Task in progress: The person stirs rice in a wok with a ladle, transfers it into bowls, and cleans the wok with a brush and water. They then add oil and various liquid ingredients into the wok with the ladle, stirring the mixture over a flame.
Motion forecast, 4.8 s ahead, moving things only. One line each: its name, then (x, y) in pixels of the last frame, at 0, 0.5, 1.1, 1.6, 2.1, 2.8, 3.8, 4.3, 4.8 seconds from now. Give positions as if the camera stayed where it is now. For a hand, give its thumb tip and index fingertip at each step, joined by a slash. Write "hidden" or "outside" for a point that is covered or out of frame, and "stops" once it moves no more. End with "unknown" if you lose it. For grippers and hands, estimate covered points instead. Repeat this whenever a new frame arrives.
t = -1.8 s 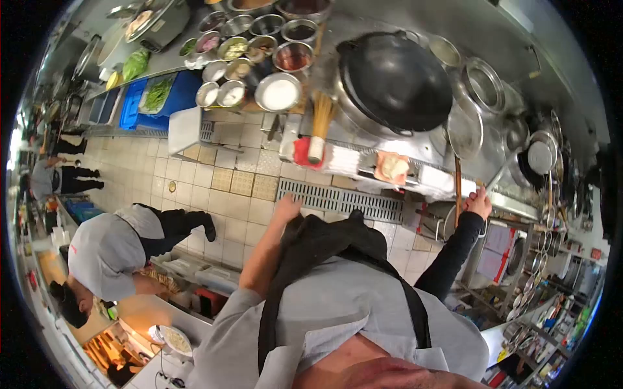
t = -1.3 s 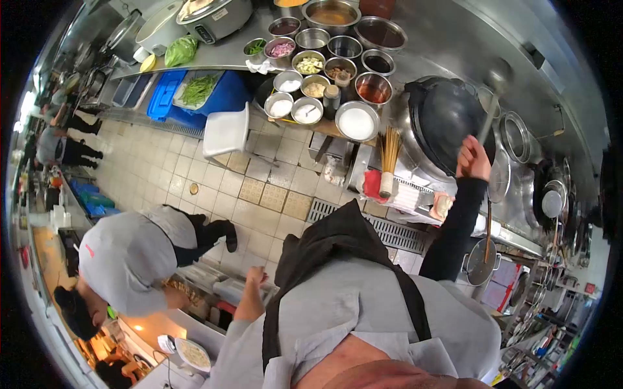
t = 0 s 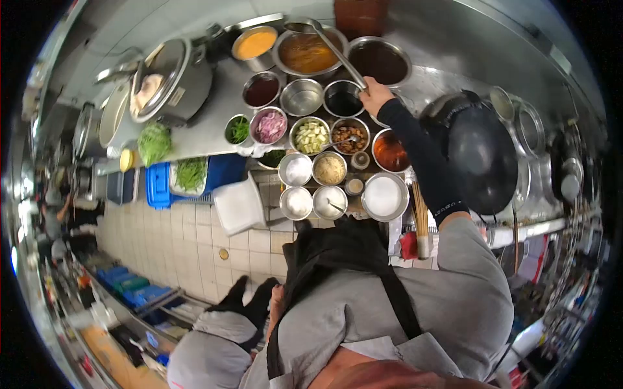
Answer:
long-handled steel ladle: (330, 46) (395, 71) (394, 73) (481, 113) (490, 193) (415, 91) (410, 82) (493, 159) (498, 197)
left hand: (286, 283)/(286, 281) (266, 251)/(267, 252) (256, 254)/(255, 254) (257, 247)/(256, 245) (255, 230)/(258, 234) (254, 239)/(256, 241) (247, 242)/(248, 245) (255, 245)/(255, 242) (253, 240)/(253, 236)
right hand: (363, 92)/(367, 82) (403, 116)/(407, 124) (412, 95)/(401, 95) (488, 150)/(477, 142) (483, 213)/(479, 214) (425, 138)/(418, 138) (425, 102)/(419, 106) (495, 190)/(485, 182) (468, 218)/(471, 225)

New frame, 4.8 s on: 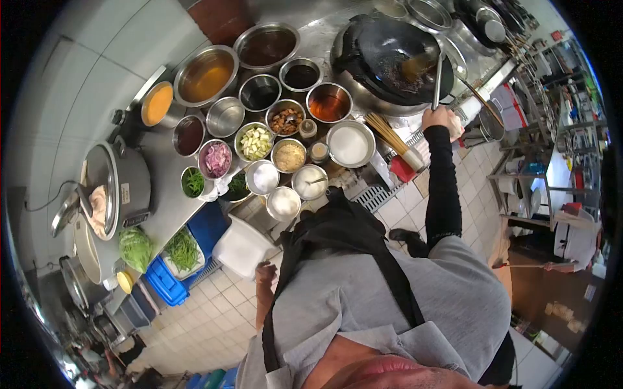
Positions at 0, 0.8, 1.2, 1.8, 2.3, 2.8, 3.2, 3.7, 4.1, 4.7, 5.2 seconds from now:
long-handled steel ladle: (439, 73) (285, 53) (274, 51) (375, 20) (446, 62) (310, 36) (278, 54) (291, 36) (374, 21) (437, 59) (314, 26)
left hand: (273, 264)/(271, 261) (294, 280)/(293, 279) (288, 279)/(290, 279) (279, 266)/(279, 270) (272, 255)/(274, 261) (276, 260)/(279, 261) (296, 287)/(296, 290) (279, 275)/(281, 280) (277, 265)/(278, 268) (276, 260)/(277, 263) (280, 271)/(285, 271)
right hand: (428, 107)/(435, 111) (298, 81)/(303, 82) (298, 51)/(301, 55) (405, 43)/(391, 44) (439, 96)/(442, 103) (341, 57)/(337, 60) (293, 64)/(299, 64) (325, 36)/(308, 43) (403, 39)/(389, 40) (431, 93)/(438, 93) (338, 70)/(338, 72)

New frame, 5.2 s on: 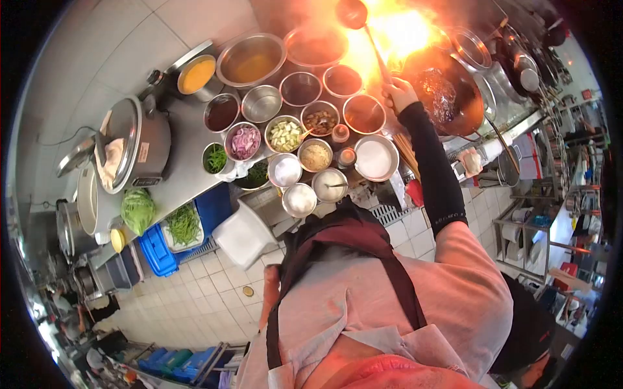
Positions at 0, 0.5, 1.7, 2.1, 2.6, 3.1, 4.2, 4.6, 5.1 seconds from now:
long-handled steel ladle: (370, 39) hidden (452, 84) (479, 113) (397, 53) (323, 58) (470, 102) (469, 90) (315, 57)
left hand: (278, 265)/(283, 266) (291, 286)/(291, 288) (282, 267)/(280, 269) (275, 257)/(271, 259) (279, 263)/(276, 266) (288, 287)/(286, 289) (266, 268)/(264, 266) (263, 269)/(262, 269) (268, 275)/(268, 277)
right hand: (383, 85)/(382, 87) (334, 60)/(337, 60) (469, 103)/(458, 102) (468, 135)/(468, 143) (418, 84)/(410, 82) (336, 65)/(344, 68) (466, 115)/(465, 124) (449, 126)/(459, 125) (331, 105)/(338, 95)

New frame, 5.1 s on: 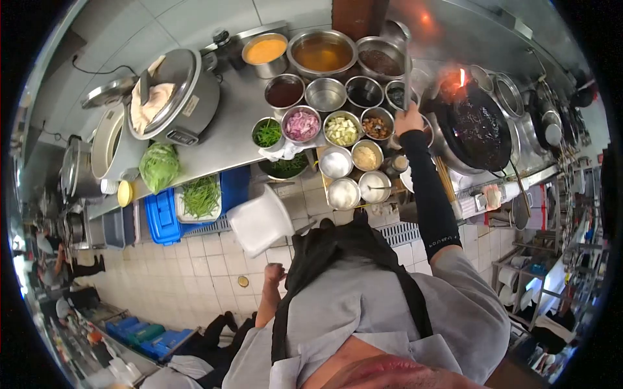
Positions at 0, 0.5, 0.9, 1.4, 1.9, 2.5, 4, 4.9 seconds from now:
long-handled steel ladle: (407, 66) (318, 63) (304, 68) stops
left hand: (283, 265)/(283, 268) (290, 287)/(291, 288) (292, 289)/(294, 293) (332, 249)/(333, 246) (397, 287)/(394, 287) (399, 318)/(393, 316) (364, 273)/(359, 272) (419, 278)/(417, 285)
right hand: (402, 112)/(408, 105) (309, 92)/(316, 91) (267, 173)/(259, 179) (388, 259)/(390, 260) (371, 325)/(367, 328) (354, 330)/(348, 331) (441, 316)/(440, 316) (478, 218)/(478, 214)

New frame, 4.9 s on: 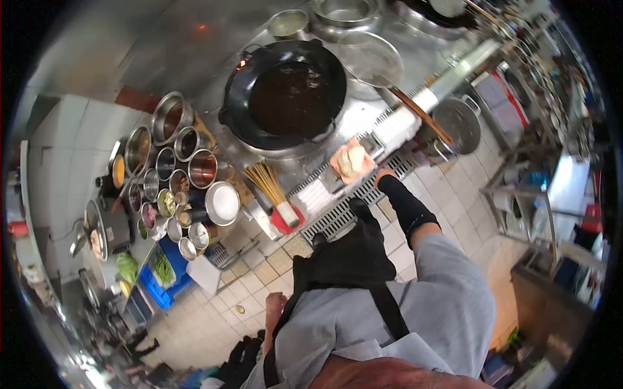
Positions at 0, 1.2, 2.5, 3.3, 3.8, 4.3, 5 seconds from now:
left hand: (282, 294)/(281, 301) (320, 285)/(320, 286) (332, 293)/(327, 292) (326, 288)/(327, 290) (332, 289)/(330, 292) (328, 291)/(330, 293) (351, 194)/(359, 196)
right hand: (378, 180)/(380, 173) (376, 166)/(375, 159) (384, 172)/(381, 163) (380, 170)/(376, 162) (384, 173)/(383, 168) (376, 180)/(372, 165) (351, 204)/(351, 205)

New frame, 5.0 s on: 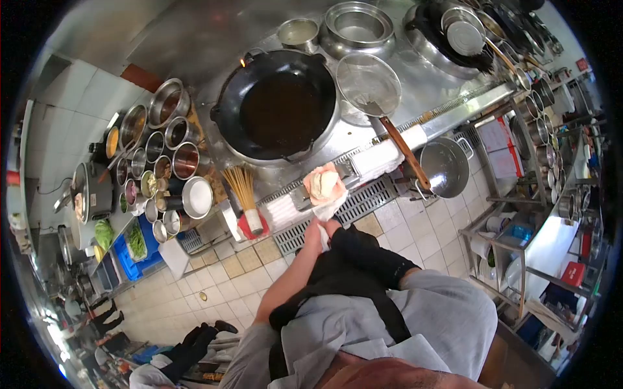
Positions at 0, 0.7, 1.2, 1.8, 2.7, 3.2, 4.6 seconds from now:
left hand: (316, 216)/(325, 218) (332, 229)/(329, 235) (324, 240)/(319, 242) (257, 242)/(259, 247) (256, 230)/(241, 230) (242, 258)/(251, 267) (270, 301)/(269, 301)
right hand: (317, 223)/(318, 224) (325, 226)/(333, 226) (332, 178)/(335, 175) (311, 191)/(331, 168) (319, 196)/(328, 169) (369, 225)/(373, 221) (432, 193)/(434, 191)

